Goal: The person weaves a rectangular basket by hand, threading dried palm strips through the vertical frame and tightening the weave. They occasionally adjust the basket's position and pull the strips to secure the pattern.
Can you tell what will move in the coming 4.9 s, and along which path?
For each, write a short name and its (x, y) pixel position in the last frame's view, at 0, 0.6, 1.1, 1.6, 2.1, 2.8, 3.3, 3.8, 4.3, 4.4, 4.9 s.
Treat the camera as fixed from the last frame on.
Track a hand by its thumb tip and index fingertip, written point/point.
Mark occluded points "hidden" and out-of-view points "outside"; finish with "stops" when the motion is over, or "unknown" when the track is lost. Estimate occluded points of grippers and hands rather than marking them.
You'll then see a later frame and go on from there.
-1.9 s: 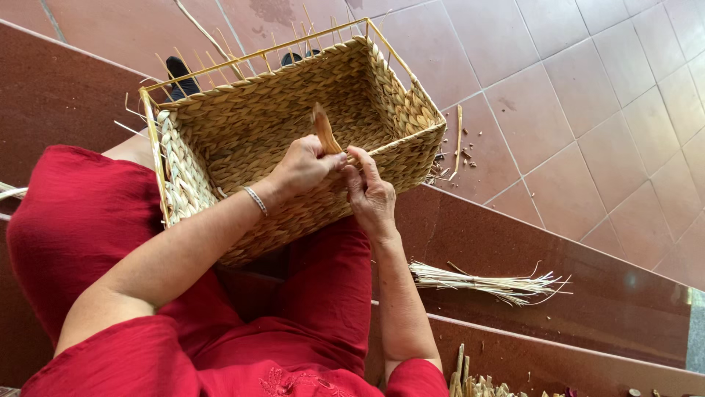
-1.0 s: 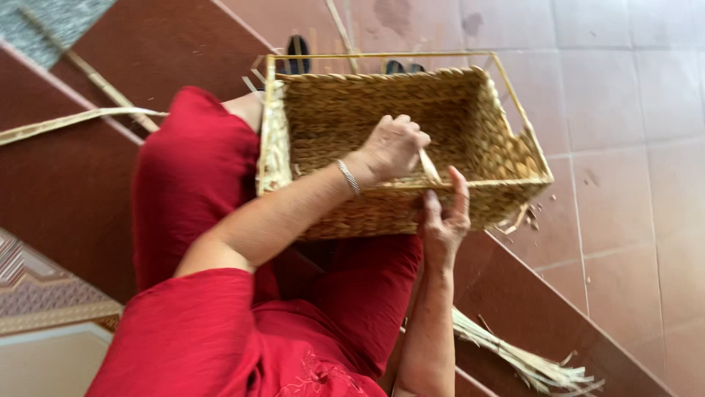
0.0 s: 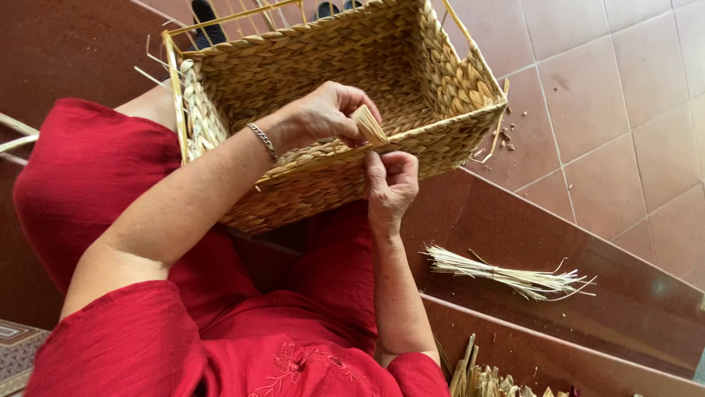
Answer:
rectangular woven basket: (331, 110) (330, 109) (329, 110) (330, 104) (329, 105) (331, 99) (330, 96) (328, 105) stops
short dried palm strip: (369, 126) (371, 128) (368, 133) (362, 161) (358, 169) (368, 167) (367, 170) (358, 141) (346, 125) (351, 135) (355, 136)
left hand: (367, 134)/(376, 122) (364, 142)/(375, 126) (361, 141)/(372, 129) (345, 163)/(370, 131) (348, 163)/(365, 137) (360, 158)/(356, 158) (357, 182)/(359, 158) (357, 139)/(354, 143) (344, 126)/(353, 97) (340, 136)/(348, 126) (342, 136)/(351, 131)
right hand: (374, 154)/(386, 157) (368, 153)/(377, 148) (370, 154)/(373, 154) (366, 180)/(367, 183) (349, 202)/(353, 198) (361, 179)/(362, 185) (360, 186)/(360, 203) (384, 156)/(388, 138) (365, 141)/(369, 136) (364, 143)/(372, 124) (352, 159)/(379, 123)

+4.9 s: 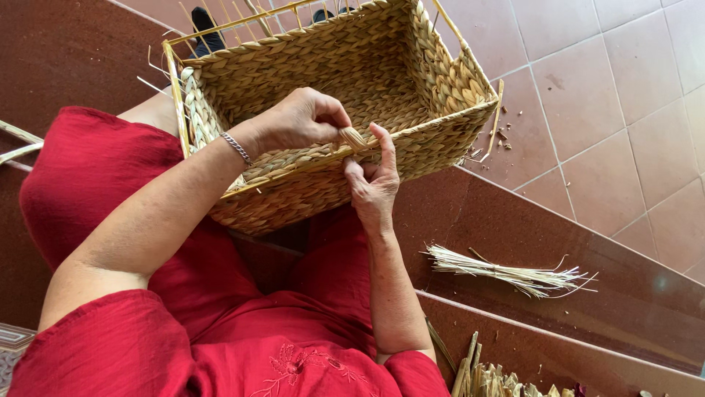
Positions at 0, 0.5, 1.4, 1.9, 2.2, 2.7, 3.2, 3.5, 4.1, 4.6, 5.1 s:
short dried palm strip: (352, 138) (355, 140) (353, 149) (348, 158) (356, 158) (351, 162) (347, 166) (349, 166) (344, 146) (346, 152) (348, 152)
left hand: (340, 138)/(349, 133) (346, 150)/(350, 142) (347, 148)/(356, 122) (347, 156)/(350, 144) (362, 152)/(353, 144) (353, 153)/(344, 154) (335, 160)/(350, 137) (344, 165)/(347, 160) (342, 142)/(348, 137) (344, 149)/(349, 145) (343, 151)/(346, 145)
right hand: (350, 161)/(375, 124) (351, 166)/(381, 125) (347, 165)/(350, 168) (345, 181)/(350, 177) (353, 167)/(346, 171) (348, 173)/(343, 173) (350, 179)/(347, 186) (349, 174)/(348, 183) (347, 160)/(354, 169) (349, 159)/(359, 171) (350, 162)/(360, 165)

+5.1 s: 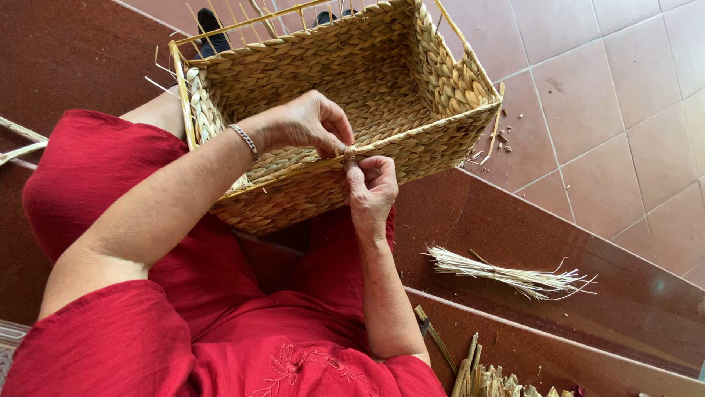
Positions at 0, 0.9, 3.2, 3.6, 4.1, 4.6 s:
rectangular woven basket: (331, 110) (329, 109) hidden (338, 124) (338, 100) (333, 101)
long dried palm strip: (19, 151) (19, 151) (19, 151) (19, 151) (19, 151) outside
left hand: (345, 152)/(349, 146) (336, 164)/(342, 154) unknown
right hand: (353, 162)/(362, 165) (342, 173)/(346, 172) (399, 296)/(403, 295) (356, 218)/(370, 196) (323, 192)/(339, 157) (334, 186)/(343, 152)

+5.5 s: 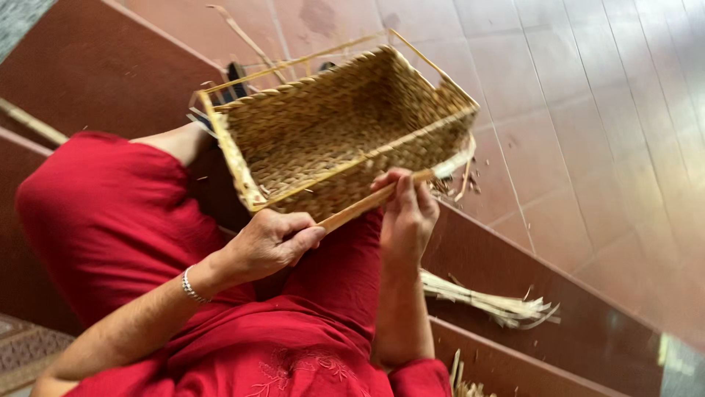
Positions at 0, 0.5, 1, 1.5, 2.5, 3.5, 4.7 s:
long dried palm strip: (369, 202) (399, 195) (415, 196) (420, 201) (368, 218) (386, 207) (405, 204)
left hand: (318, 233)/(313, 246) (294, 237)/(288, 251) (292, 243)/(292, 249) (322, 240)/(319, 248) (367, 218)/(358, 232) (330, 229)/(322, 240) (281, 230)/(280, 237)
right hand: (407, 179)/(390, 176) (502, 146)/(489, 143) (538, 146)/(531, 142) (557, 145)/(558, 143) (394, 197)/(378, 196) (456, 170)/(446, 168) (578, 168)/(571, 161)

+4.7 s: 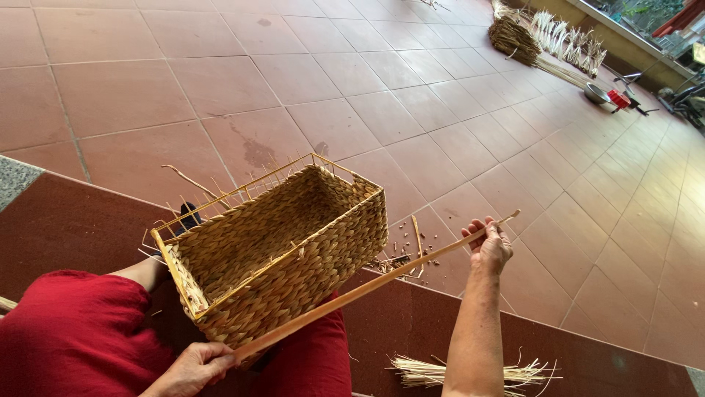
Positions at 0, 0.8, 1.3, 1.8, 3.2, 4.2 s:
long dried palm strip: (358, 292) (378, 302) (423, 295) (568, 233) (360, 310) (354, 311)
left hand: (243, 354)/(244, 362) (251, 367)/(249, 374) (280, 378)/(282, 374) (308, 252)/(312, 253) (298, 268)/(296, 267) (299, 265)/(300, 261)
right hand: (494, 223)/(487, 219) (540, 205)/(534, 204) (632, 177)/(629, 175) (662, 116)/(651, 126) (322, 271)/(321, 275) (308, 266)/(311, 270)

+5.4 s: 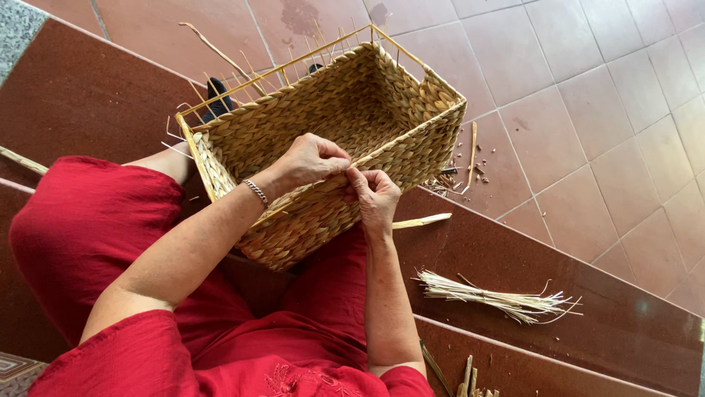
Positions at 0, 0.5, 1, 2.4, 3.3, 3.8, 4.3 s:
long dried palm strip: (399, 225) (400, 227) (411, 249) (293, 228) (237, 104) (193, 87) (170, 86)
left hand: (345, 163)/(346, 163) (332, 151)/(332, 159) (341, 174)/(337, 170) (338, 166)/(341, 172) (196, 49)/(197, 51) outside unknown
right hand: (353, 170)/(354, 177) (350, 174)/(355, 180) (369, 200)/(369, 197) (329, 198)/(320, 196) (345, 180)/(349, 178) stops

